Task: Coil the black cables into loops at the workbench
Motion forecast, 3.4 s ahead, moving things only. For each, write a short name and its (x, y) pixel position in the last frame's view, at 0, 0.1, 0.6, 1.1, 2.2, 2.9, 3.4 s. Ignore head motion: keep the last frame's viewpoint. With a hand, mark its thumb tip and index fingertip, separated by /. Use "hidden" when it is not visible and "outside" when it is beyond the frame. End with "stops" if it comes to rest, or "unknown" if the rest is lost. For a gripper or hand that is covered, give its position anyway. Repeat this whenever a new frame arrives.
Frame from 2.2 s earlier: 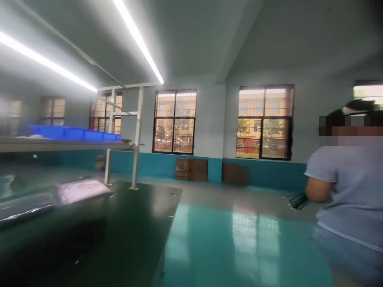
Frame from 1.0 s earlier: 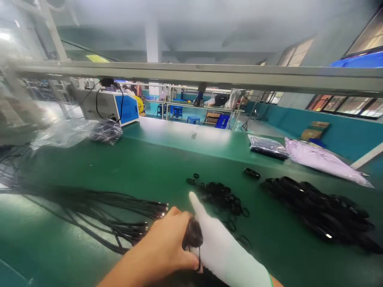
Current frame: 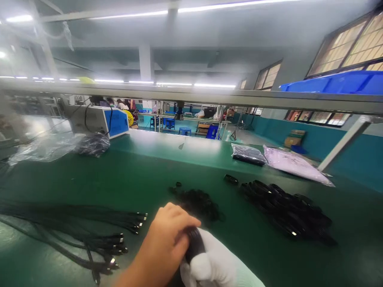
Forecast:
black cable: (194, 246) (190, 246) (186, 242) (188, 243) (183, 233) (181, 237) (185, 244)
left hand: (180, 236)/(198, 224) (177, 229)/(194, 224) (174, 225)/(187, 221) (183, 229)/(191, 214) (185, 235)/(180, 238) (170, 228)/(183, 225) (175, 238)/(185, 215)
right hand: (196, 258)/(176, 242) (198, 225)/(173, 234) (190, 225)/(173, 243) (191, 217)/(172, 244) (179, 246)/(180, 233) (176, 255)/(173, 227) (190, 225)/(170, 235)

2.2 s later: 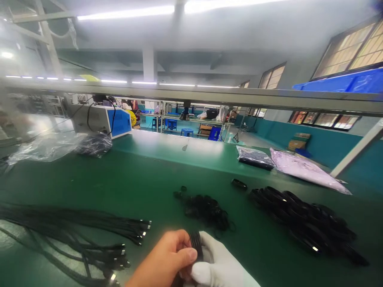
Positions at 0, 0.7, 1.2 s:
black cable: (195, 251) (193, 256) (199, 267)
left hand: (197, 253)/(191, 256) (178, 243)/(193, 240) (188, 259)/(197, 229)
right hand: (192, 271)/(190, 250) (190, 282)/(183, 244) (204, 243)/(181, 254)

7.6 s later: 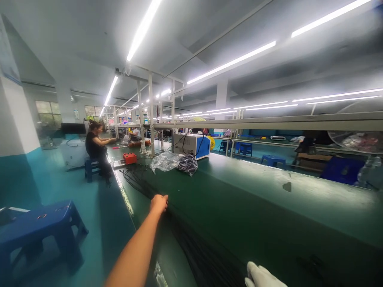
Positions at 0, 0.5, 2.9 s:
black cable: (166, 207) (178, 221) hidden
left hand: (170, 200)/(167, 201) (180, 214)/(176, 212) unknown

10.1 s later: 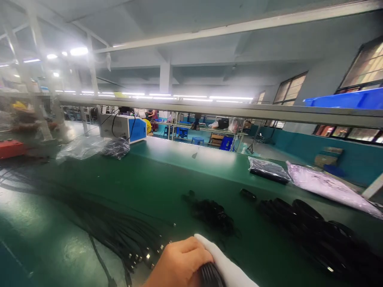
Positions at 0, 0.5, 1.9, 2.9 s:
black cable: (209, 276) (209, 273) (209, 268) (235, 246)
left hand: (199, 264)/(217, 270) (196, 251)/(200, 248) (189, 256)/(194, 251) (185, 237)/(190, 239)

